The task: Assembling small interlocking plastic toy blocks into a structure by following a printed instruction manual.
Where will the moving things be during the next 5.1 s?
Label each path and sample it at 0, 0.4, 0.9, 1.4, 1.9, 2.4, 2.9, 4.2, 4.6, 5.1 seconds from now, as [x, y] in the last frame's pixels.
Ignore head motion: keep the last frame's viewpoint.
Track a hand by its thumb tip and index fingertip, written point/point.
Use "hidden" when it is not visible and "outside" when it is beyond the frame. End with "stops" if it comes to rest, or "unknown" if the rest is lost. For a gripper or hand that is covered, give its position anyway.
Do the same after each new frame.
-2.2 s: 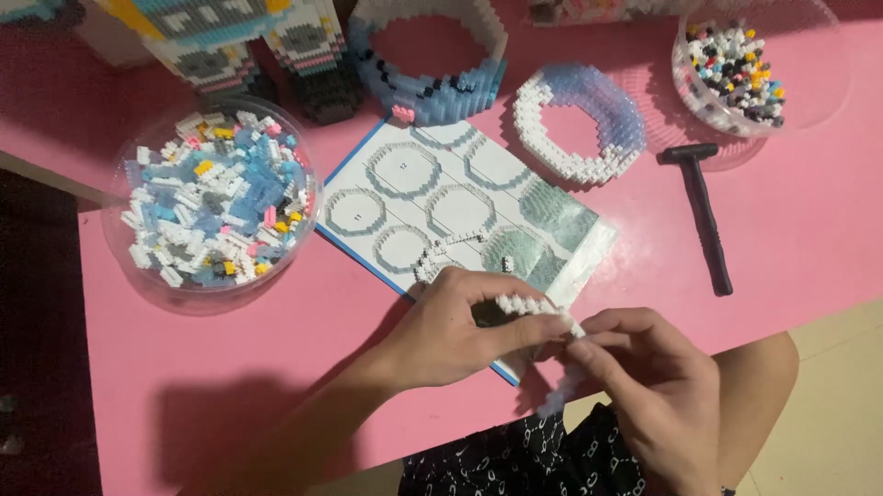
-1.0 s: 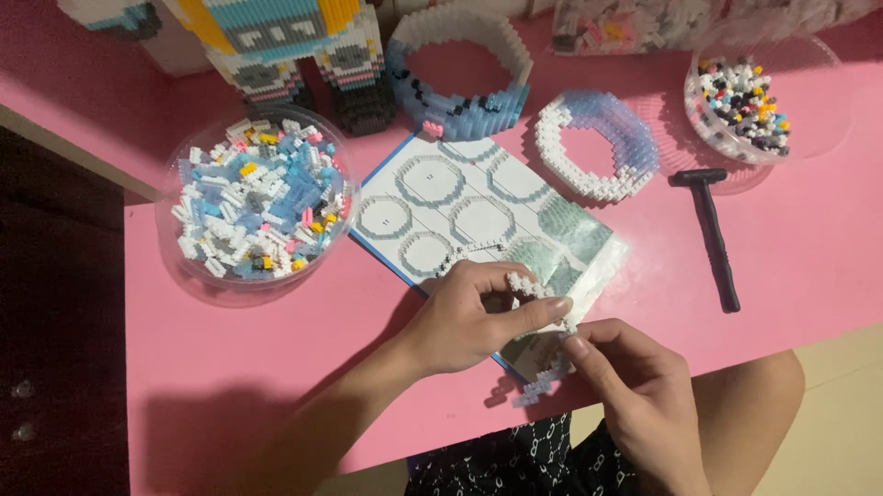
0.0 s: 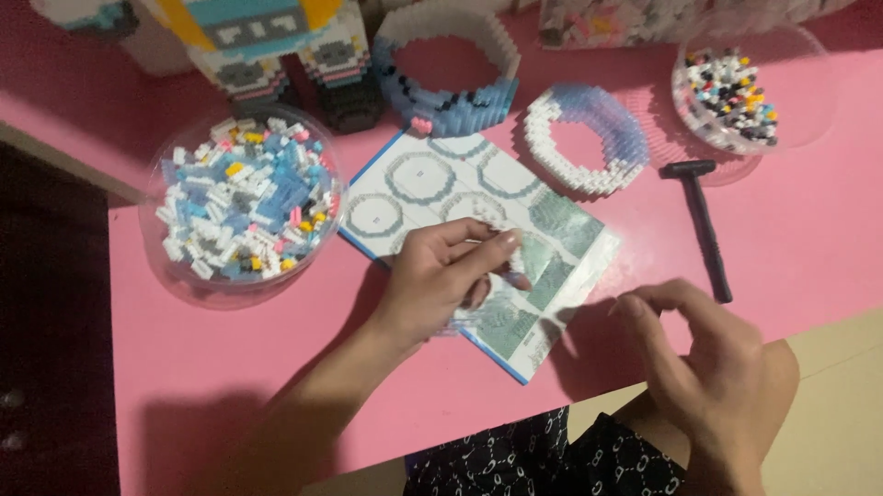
curved white and blue block strip: [499, 285] [522, 304] [506, 283] [502, 259] [536, 305] [591, 246] [548, 264] [557, 302] stops
small white block: hidden hidden hidden [608, 278] [558, 306] [716, 286] [675, 317] [584, 298] [581, 301] [576, 310]
left hand: [514, 243]/[516, 257] [529, 241]/[506, 267] [515, 244]/[463, 269] [504, 204]/[508, 227] [539, 288]/[526, 315] [599, 249]/[594, 274] [557, 275]/[541, 305] [556, 309]/[529, 304] [560, 325]/[541, 290] [555, 325]/[544, 286]
right hand: [629, 302]/[623, 303] [375, 222]/[383, 216] [331, 194]/[354, 181] [619, 292]/[613, 272] [562, 323]/[559, 305] [712, 278]/[714, 278] [666, 319]/[681, 314] [577, 313]/[590, 279] [593, 320]/[583, 274] [584, 314]/[576, 285]

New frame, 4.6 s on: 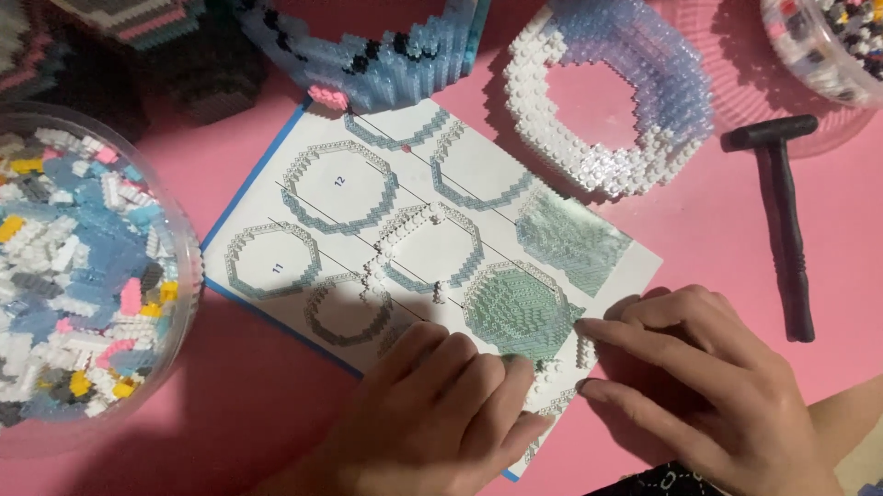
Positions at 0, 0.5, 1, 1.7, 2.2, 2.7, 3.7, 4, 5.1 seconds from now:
curved white and blue block strip: [548, 386] [547, 377] [546, 374] [509, 342] [558, 335] [553, 337] [530, 363] [535, 356] [549, 369]
small white block: [585, 351] [575, 361] [567, 362] [576, 342] [584, 336] [596, 303] stops
left hand: [553, 408]/[524, 362] [547, 399]/[529, 346] [543, 395]/[527, 354] [551, 406]/[524, 381] [555, 433]/[565, 406] [530, 429]/[520, 382] [500, 348]/[513, 330] [509, 336]/[508, 329] [518, 387]/[501, 319]
right hand: [602, 392]/[587, 320] [589, 381]/[577, 334] [588, 376]/[568, 346] [580, 365]/[583, 348] [584, 353]/[591, 337] [567, 378]/[609, 331] [544, 377]/[539, 339] [550, 372]/[540, 332] [559, 351]/[573, 285]

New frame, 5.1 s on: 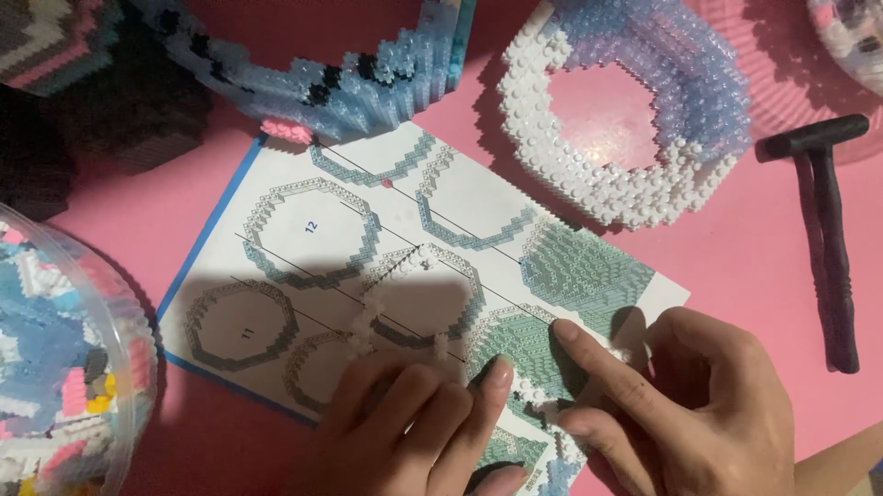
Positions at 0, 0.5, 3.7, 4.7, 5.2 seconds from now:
left hand: [525, 459]/[501, 370] [523, 453]/[499, 370] [486, 460]/[478, 403] [521, 462]/[519, 381] [511, 445]/[494, 344]

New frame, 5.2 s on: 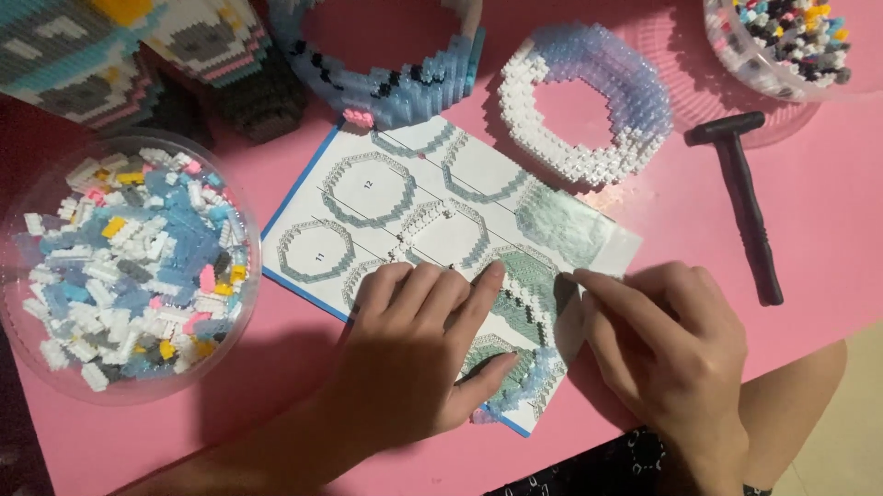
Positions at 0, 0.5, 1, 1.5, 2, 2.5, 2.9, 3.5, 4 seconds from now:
left hand: [512, 353]/[498, 266] [517, 353]/[516, 276] [518, 356]/[517, 278] [518, 356]/[516, 276] [516, 358]/[515, 276] [520, 355]/[517, 274] [517, 349]/[518, 271] [523, 359]/[527, 287] [526, 364]/[525, 290]
right hand: [596, 289]/[585, 276] [594, 294]/[570, 281] [584, 292]/[560, 278] [582, 284]/[557, 262] [584, 284]/[553, 264] [581, 285]/[551, 265] [577, 285]/[550, 267] [567, 300]/[551, 279] [568, 306]/[549, 289]

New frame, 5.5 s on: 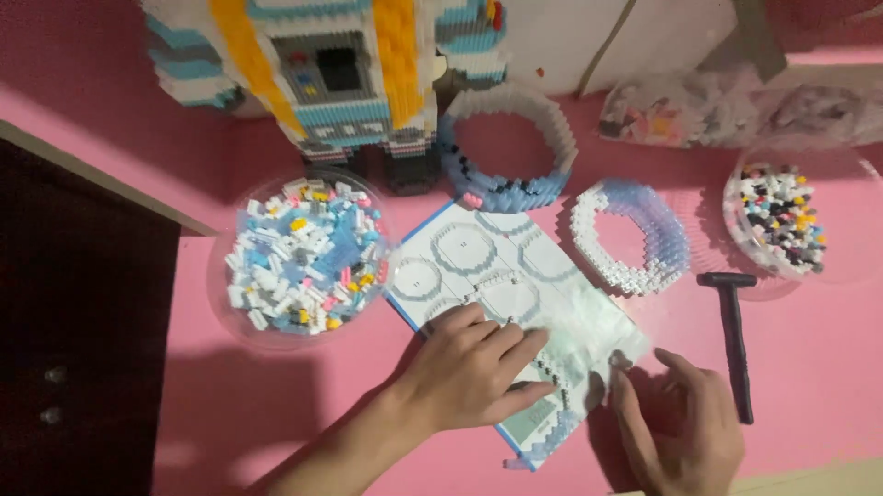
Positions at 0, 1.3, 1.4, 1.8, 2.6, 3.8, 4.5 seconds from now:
curved white and blue block strip: [566, 411] [571, 410] [571, 408] [572, 407] [577, 399] [582, 389] [579, 390]
small white block: [620, 361] [692, 381] [699, 385] hidden hidden [644, 376] [634, 357]
left hand: [556, 386]/[538, 337] [536, 371]/[525, 356] [536, 369]/[523, 355] [541, 363]/[536, 342] [516, 352]/[539, 345] [543, 374]/[550, 341] [539, 374]/[552, 335]
right hand: [618, 377]/[656, 352] [687, 385]/[690, 392] [665, 378]/[705, 372] [636, 357]/[669, 357] [636, 372]/[655, 377] [617, 360]/[627, 363] [627, 351]/[631, 349]

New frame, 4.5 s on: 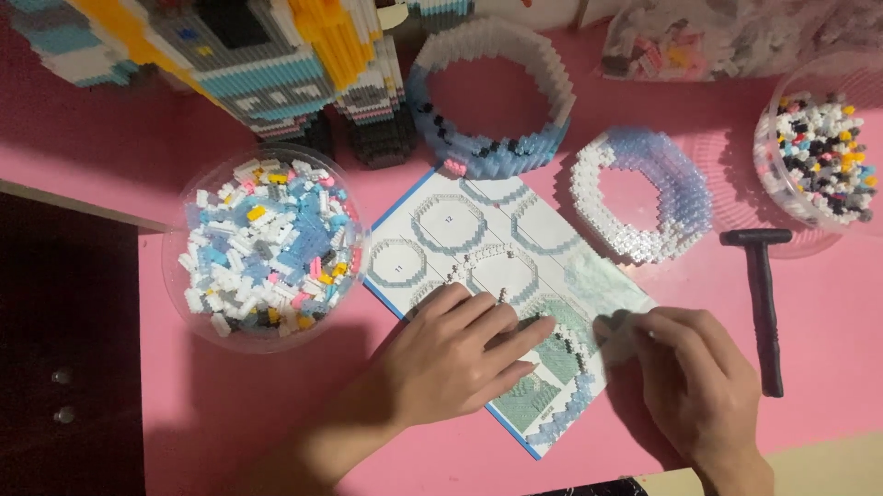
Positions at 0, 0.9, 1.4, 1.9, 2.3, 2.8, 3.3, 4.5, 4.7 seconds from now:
curved white and blue block strip: [584, 372] [588, 375] [494, 377] [459, 352] [459, 354] [461, 357] [509, 394] [524, 391] [471, 370]
small white block: [646, 332] [612, 333] [585, 334] [579, 346] [573, 358] [567, 360] hidden [560, 364] [561, 370]
left hand: [537, 360]/[550, 317] [551, 438]/[539, 464] [456, 390]/[446, 412] [536, 466]/[524, 363] [550, 465]/[528, 369] [547, 459]/[518, 365] [532, 425]/[493, 344] [550, 465]/[516, 367] [570, 473]/[543, 382]
right hand: [637, 326]/[642, 324] [633, 339]/[637, 324] [598, 350]/[591, 332] [589, 361]/[588, 339] [581, 371]/[581, 355] [575, 374]/[576, 356] [560, 399]/[553, 360] [573, 379]/[578, 350] [571, 383]/[578, 367]

